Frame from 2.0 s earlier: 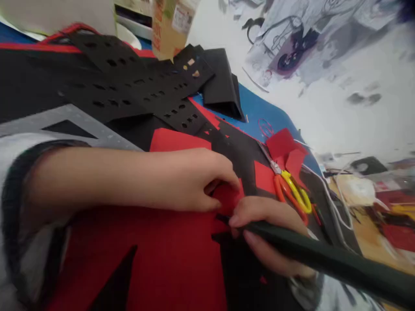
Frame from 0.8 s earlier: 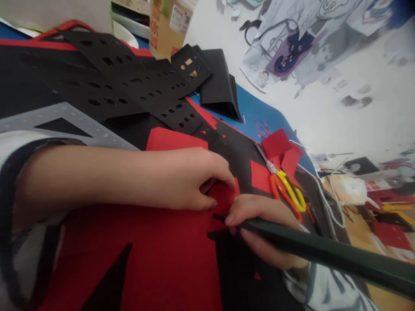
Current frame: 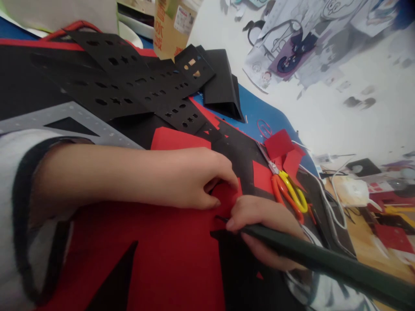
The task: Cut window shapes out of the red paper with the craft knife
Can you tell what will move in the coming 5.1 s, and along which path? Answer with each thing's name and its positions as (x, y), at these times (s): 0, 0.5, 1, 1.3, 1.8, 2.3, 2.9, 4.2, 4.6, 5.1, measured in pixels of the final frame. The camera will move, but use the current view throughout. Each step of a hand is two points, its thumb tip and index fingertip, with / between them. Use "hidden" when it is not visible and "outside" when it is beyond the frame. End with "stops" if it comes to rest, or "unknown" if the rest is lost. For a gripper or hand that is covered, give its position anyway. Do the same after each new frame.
dark green craft knife: (324, 261) (326, 251) (328, 247) (327, 248) (326, 244) (327, 242) (326, 243) (329, 247) (329, 240) (326, 252)

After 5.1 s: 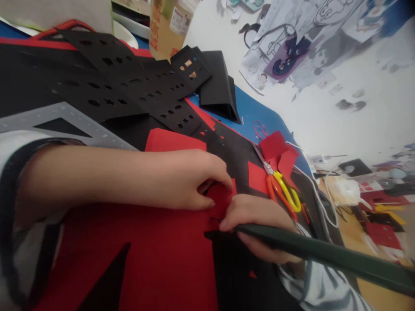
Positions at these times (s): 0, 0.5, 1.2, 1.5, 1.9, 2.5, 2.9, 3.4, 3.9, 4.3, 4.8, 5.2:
dark green craft knife: (314, 251) (325, 212) (287, 207) (342, 222) (374, 224) (345, 227) (325, 244) (327, 252) (331, 258) (341, 264) (340, 268) (326, 278)
large red paper sheet: (164, 235) (186, 213) (190, 217) (160, 218) (167, 210) (160, 219) (153, 226) (148, 230) stops
left hand: (208, 199)/(232, 201) (216, 175)/(217, 180) (212, 186)/(224, 169) (219, 193)/(252, 186) (219, 218)/(258, 204) (224, 201)/(241, 208) (218, 201)/(243, 211) (219, 200)/(247, 211) (219, 202)/(246, 209) (220, 202)/(246, 211) (219, 201)/(244, 208) (219, 201)/(246, 206)
right hand: (239, 231)/(221, 241) (272, 160)/(265, 154) (244, 178)/(249, 158) (297, 172)/(278, 159) (342, 162)/(308, 154) (272, 208)/(264, 195) (248, 217)/(235, 220) (247, 217)/(234, 220) (246, 219)/(235, 221) (245, 218)/(234, 220) (248, 219)/(236, 220) (248, 225)/(235, 223)

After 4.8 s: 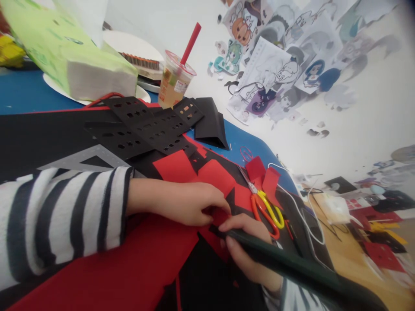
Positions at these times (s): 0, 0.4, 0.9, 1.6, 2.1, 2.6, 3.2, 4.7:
dark green craft knife: (295, 266) (284, 273) (293, 268) (293, 271) (298, 270) (299, 271) (296, 275) (298, 257)

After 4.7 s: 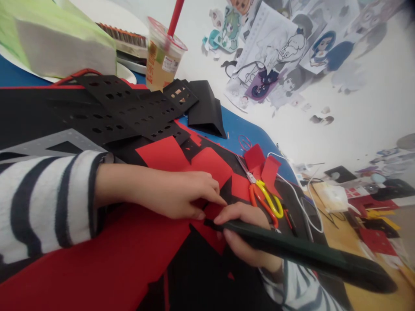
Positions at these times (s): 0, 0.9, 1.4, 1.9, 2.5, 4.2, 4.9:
dark green craft knife: (298, 251) (294, 277) (300, 262) (298, 260) (298, 275) hidden (280, 269)
large red paper sheet: (135, 237) (133, 238) (134, 238) (134, 239) (135, 238) (152, 212) (143, 217)
left hand: (204, 216)/(228, 217) (203, 215)/(230, 216) (204, 214)/(230, 216) (204, 216)/(228, 218) (204, 213)/(233, 216) (197, 227)/(214, 209) (196, 218)/(215, 210)
right hand: (229, 226)/(217, 227) (228, 233)/(212, 235) (229, 232)/(216, 233) (228, 233)/(215, 233) (225, 233)/(210, 235) unknown

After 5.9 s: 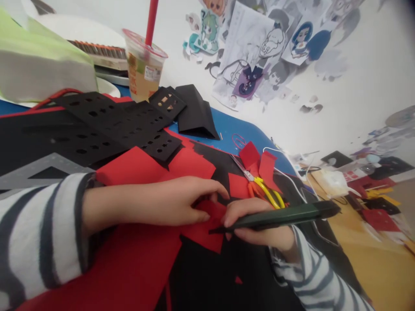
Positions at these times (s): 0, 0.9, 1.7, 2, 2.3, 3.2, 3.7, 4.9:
dark green craft knife: (279, 218) (278, 219) (284, 226) (284, 227) (290, 233) (290, 235) (288, 231) (287, 231)
right hand: (234, 231)/(225, 232) (233, 234)/(226, 235) (234, 239)/(226, 240) (233, 239)/(226, 237) (234, 239)/(227, 243) (236, 238)/(229, 242) (237, 238)/(229, 238) (238, 238)/(232, 239)

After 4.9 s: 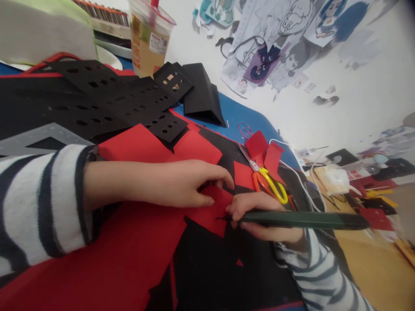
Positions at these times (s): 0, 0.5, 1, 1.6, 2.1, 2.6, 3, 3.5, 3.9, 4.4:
dark green craft knife: (295, 219) (292, 219) (299, 227) (310, 199) (304, 215) (300, 217) (324, 230) (324, 232) (314, 237) (295, 221)
large red paper sheet: (139, 229) (140, 227) (140, 227) (140, 227) (140, 221) (140, 220) (140, 221) (140, 218) (136, 223) (139, 228)
left hand: (210, 198)/(231, 191) (211, 198)/(231, 191) (208, 198)/(232, 194) (208, 211)/(227, 204) (205, 212)/(216, 214) (197, 208)/(212, 222) (189, 211)/(198, 238) (205, 213)/(215, 225) (206, 205)/(222, 197) (208, 203)/(217, 202)
right hand: (242, 224)/(236, 224) (241, 224)/(235, 223) (240, 226)/(230, 231) (275, 206)/(268, 198) (246, 200)/(237, 188) (241, 201)/(231, 187) (252, 206)/(247, 192) (248, 202)/(244, 190) (244, 229)/(237, 209) (234, 221)/(229, 215)

